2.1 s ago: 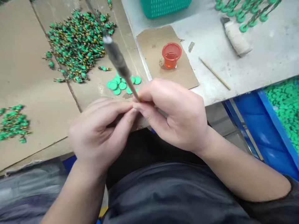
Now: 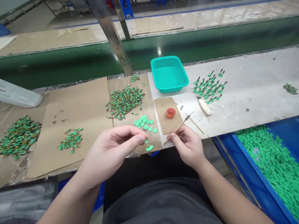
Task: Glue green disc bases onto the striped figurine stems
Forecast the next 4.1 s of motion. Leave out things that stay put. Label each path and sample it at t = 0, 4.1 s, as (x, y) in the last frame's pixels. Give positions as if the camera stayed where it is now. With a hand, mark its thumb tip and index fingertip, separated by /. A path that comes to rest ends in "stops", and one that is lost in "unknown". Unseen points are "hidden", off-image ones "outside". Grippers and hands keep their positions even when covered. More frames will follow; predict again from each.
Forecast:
left hand: (148, 133)/(146, 142) (142, 199)/(139, 193)
right hand: (169, 134)/(171, 138) (131, 186)/(145, 178)

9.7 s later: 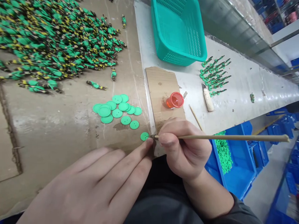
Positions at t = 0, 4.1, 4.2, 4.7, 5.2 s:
wooden glue applicator stick: (210, 138) (207, 134) (207, 134) (209, 131) (206, 132)

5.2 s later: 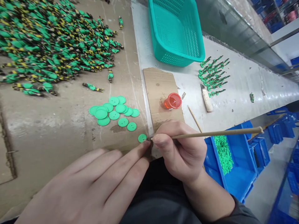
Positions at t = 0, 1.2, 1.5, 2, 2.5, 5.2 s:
wooden glue applicator stick: (203, 134) (196, 147) (208, 133) (210, 134) (210, 134) (177, 124)
right hand: (155, 139)/(152, 147) (189, 144)/(190, 124) (196, 137)/(214, 130) (195, 143)/(207, 138) (195, 145)/(203, 140) (172, 152)/(160, 149)

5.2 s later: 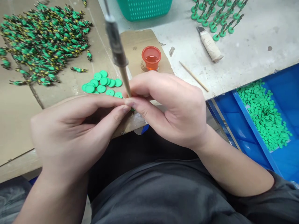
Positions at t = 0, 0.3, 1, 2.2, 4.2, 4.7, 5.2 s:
wooden glue applicator stick: (121, 63) (101, 64) (192, 66) (177, 77) (210, 123) (120, 96) (135, 97)
green disc base: (119, 95) (119, 95) (119, 95) (119, 95) (119, 95) (115, 99) (122, 106)
green and yellow striped figurine: hidden hidden hidden hidden hidden outside (22, 123)
right hand: (128, 98)/(122, 101) (129, 99)/(112, 109) (175, 79)/(179, 87) (169, 85)/(171, 90) (183, 125)/(166, 125) (107, 99)/(107, 110) (125, 99)/(95, 91)

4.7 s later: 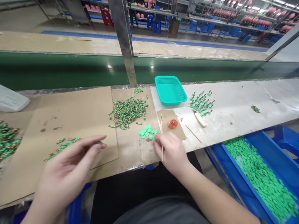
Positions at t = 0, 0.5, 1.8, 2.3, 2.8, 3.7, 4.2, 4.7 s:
wooden glue applicator stick: (162, 139) (176, 143) (186, 109) (186, 109) (188, 126) (176, 133) (173, 133) (174, 133)
green and yellow striped figurine: (100, 143) (127, 146) hidden hidden hidden (152, 152) stops
left hand: (97, 144)/(98, 137) (127, 149)/(126, 143) unknown
right hand: (157, 140)/(154, 145) (171, 142)/(163, 139) (177, 113)/(176, 118) (177, 113)/(176, 119) (174, 130)/(173, 130) (163, 138)/(161, 137) (162, 139)/(160, 138) (162, 139)/(161, 140)

